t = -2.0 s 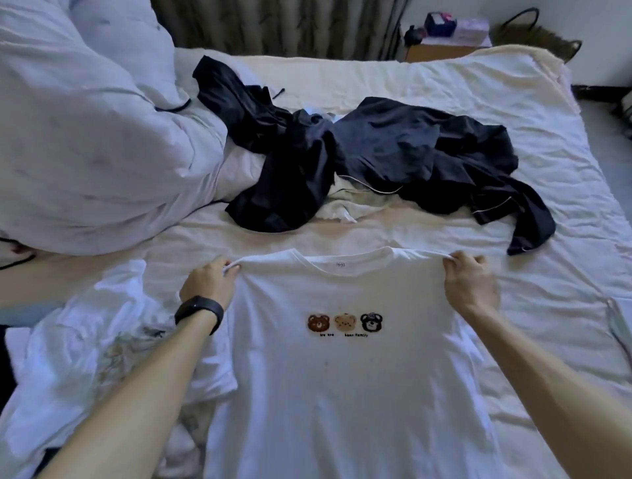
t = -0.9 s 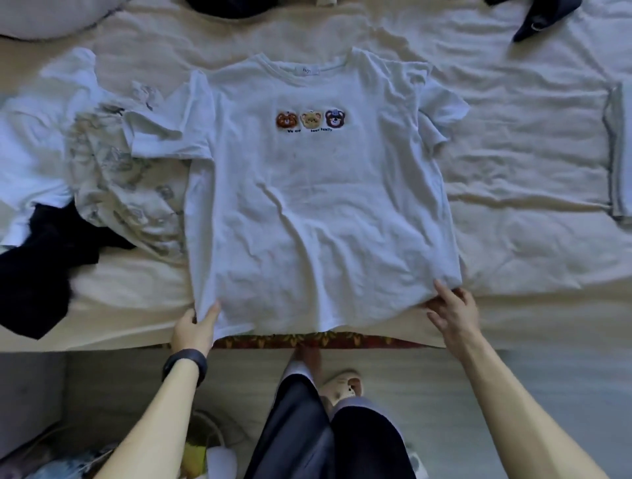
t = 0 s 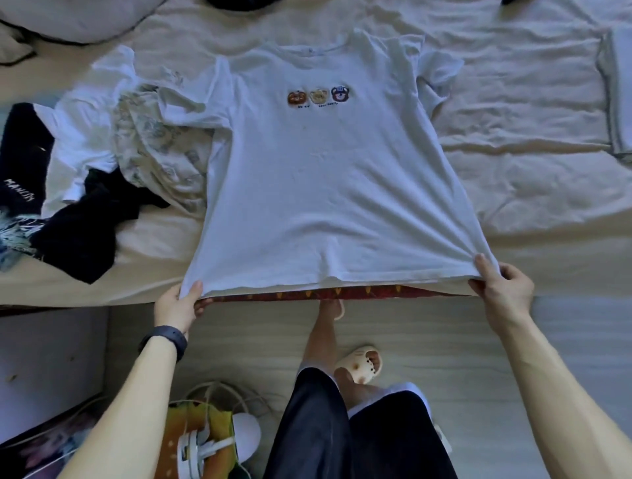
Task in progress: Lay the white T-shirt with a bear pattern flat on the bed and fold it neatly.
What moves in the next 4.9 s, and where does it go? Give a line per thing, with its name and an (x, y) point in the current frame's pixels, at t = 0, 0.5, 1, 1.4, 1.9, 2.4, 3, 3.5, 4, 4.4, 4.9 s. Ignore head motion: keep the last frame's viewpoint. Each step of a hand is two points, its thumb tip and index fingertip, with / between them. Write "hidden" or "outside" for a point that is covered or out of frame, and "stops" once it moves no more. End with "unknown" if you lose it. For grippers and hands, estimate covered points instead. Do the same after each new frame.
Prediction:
white T-shirt with bear pattern: (326, 168) (327, 182) (325, 176) (327, 169) (325, 162) (379, 128) (416, 110) (414, 116) (383, 120) (361, 135) (365, 139)
left hand: (200, 284)/(200, 284) (203, 302)/(201, 303) (318, 225)/(307, 196) (297, 203)/(291, 181) (344, 150)/(341, 131) (458, 65)/(442, 68) (508, 37)/(508, 33) (495, 46)/(496, 43) (358, 55)/(379, 52) (417, 52)/(394, 47) (415, 55)/(407, 62)
right hand: (479, 256)/(479, 267) (471, 291)/(471, 292) (345, 218)/(353, 200) (390, 188)/(409, 171) (426, 125)/(436, 120) (476, 97)/(480, 97) (504, 109)/(499, 122) (497, 110)/(496, 120) (424, 130)/(423, 115) (437, 117)/(428, 133) (438, 135)/(429, 144)

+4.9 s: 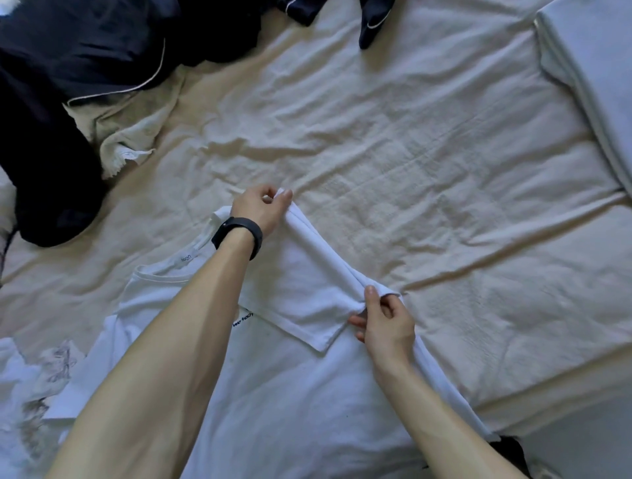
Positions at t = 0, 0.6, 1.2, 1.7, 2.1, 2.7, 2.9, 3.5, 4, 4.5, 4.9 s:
white T-shirt with bear pattern: (281, 375) (269, 381) (251, 377) (232, 401) (170, 426) outside outside (223, 405) (220, 398) (243, 385) (249, 386)
left hand: (288, 190)/(285, 201) (237, 272)/(233, 282) (314, 308)/(269, 286) (201, 388)/(148, 374) (79, 437)/(77, 445) (38, 472)/(39, 464) outside (143, 424)/(131, 394) (128, 411)/(121, 406) (162, 351)/(144, 319) (202, 413)/(198, 373)
right hand: (372, 285)/(367, 303) (316, 342)/(323, 354) (276, 269)/(260, 234) (218, 328)/(207, 289) (111, 387)/(90, 378) outside (39, 379)/outside (119, 328)/(131, 333) (101, 329)/(108, 314) (189, 393)/(192, 347) (242, 426)/(250, 376)

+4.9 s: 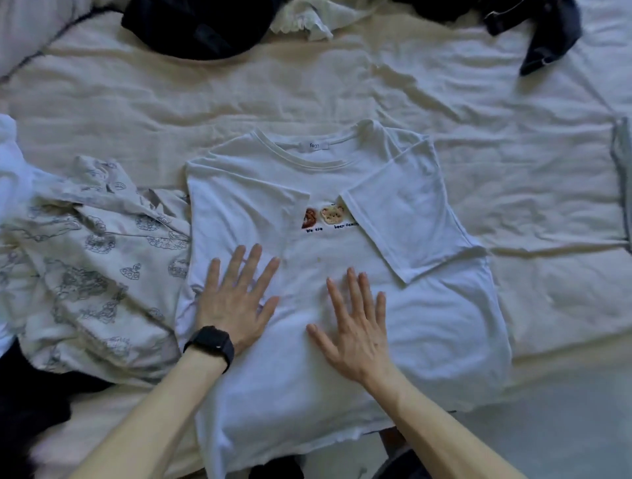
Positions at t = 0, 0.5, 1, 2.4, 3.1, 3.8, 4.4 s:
white T-shirt with bear pattern: (336, 286) (342, 293) (376, 358) (429, 464) (364, 308) (371, 301) (375, 299)
left hand: (274, 297)/(269, 261) (251, 426)/(210, 436) outside outside (189, 251)/(165, 243) (215, 245)/(210, 243) (176, 257)/(171, 274)
right hand: (313, 324)/(334, 279) (472, 381)/(493, 377) (540, 442)/(538, 441) outside (490, 222)/(501, 206) (465, 205)/(473, 198) (483, 201)/(479, 208)

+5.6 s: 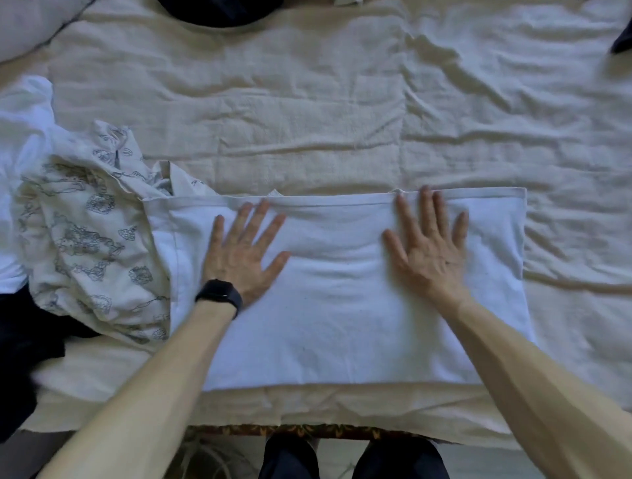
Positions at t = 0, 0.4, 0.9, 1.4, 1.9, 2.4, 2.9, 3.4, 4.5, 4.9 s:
white T-shirt with bear pattern: (351, 288) (345, 288) (346, 290) (389, 367) (395, 377) (375, 356) (386, 350) (409, 358) (389, 357) (372, 363)
left hand: (279, 248)/(273, 211) (259, 346)/(250, 308) (186, 363)/(200, 368) (197, 435)/(195, 433) (310, 405)/(280, 367) (300, 321)/(278, 287) (568, 462)/(538, 438) (579, 466)/(550, 466) (572, 477)/(553, 474) outside
right hand: (392, 232)/(407, 197) (376, 343)/(396, 301) (495, 360)/(496, 361) (591, 441)/(591, 458) (456, 404)/(488, 377) (502, 307)/(520, 272) (582, 370)/(587, 329) (629, 387)/(618, 368) (544, 329)/(550, 329) (536, 326)/(525, 321)

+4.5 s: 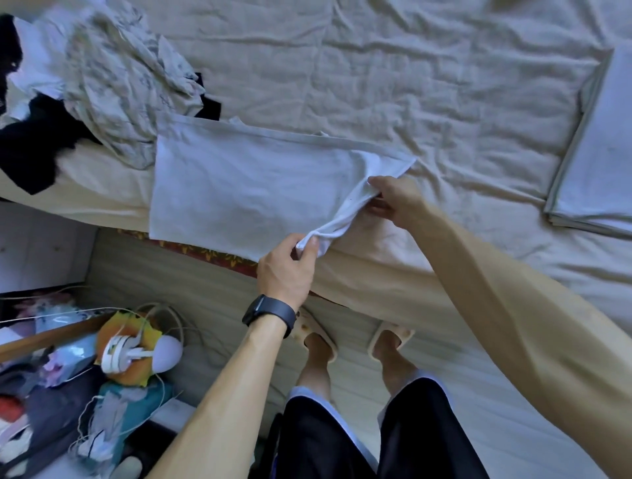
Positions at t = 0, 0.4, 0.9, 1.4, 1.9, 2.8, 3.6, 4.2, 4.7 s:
white T-shirt with bear pattern: (262, 190) (248, 189) (216, 195) (190, 185) (215, 178) (207, 211) (202, 211) (215, 205) (206, 199)
left hand: (312, 236)/(311, 245) (266, 233)/(267, 243) (150, 226)/(160, 233) (150, 227)/(156, 235) (158, 230)/(159, 225) (147, 253)/(147, 254) (125, 190)/(126, 197) (164, 158)/(157, 172) (207, 208)/(221, 184)
right hand: (367, 184)/(370, 184) (341, 159)/(340, 160) (186, 143)/(198, 136) (173, 144)/(185, 132) (170, 179)/(182, 173) (232, 265)/(231, 279) (236, 217)/(236, 230) (259, 178)/(260, 195) (216, 194)/(232, 176)

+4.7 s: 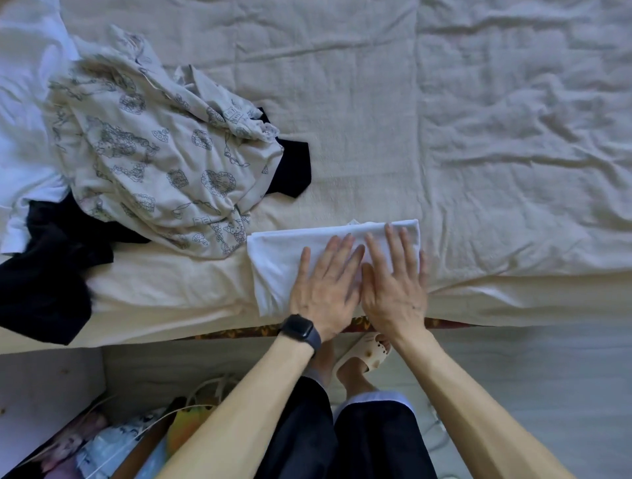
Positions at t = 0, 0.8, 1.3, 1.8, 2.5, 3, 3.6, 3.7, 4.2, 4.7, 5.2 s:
white T-shirt with bear pattern: (334, 269) (332, 267) (336, 267) (532, 321) hidden hidden hidden hidden hidden outside outside
left hand: (356, 283)/(354, 245) (263, 264)/(242, 264) (268, 261)/(266, 256) (452, 272)/(424, 255) unknown
right hand: (368, 263)/(375, 233) (398, 255)/(414, 259) (408, 257)/(405, 254) outside unknown

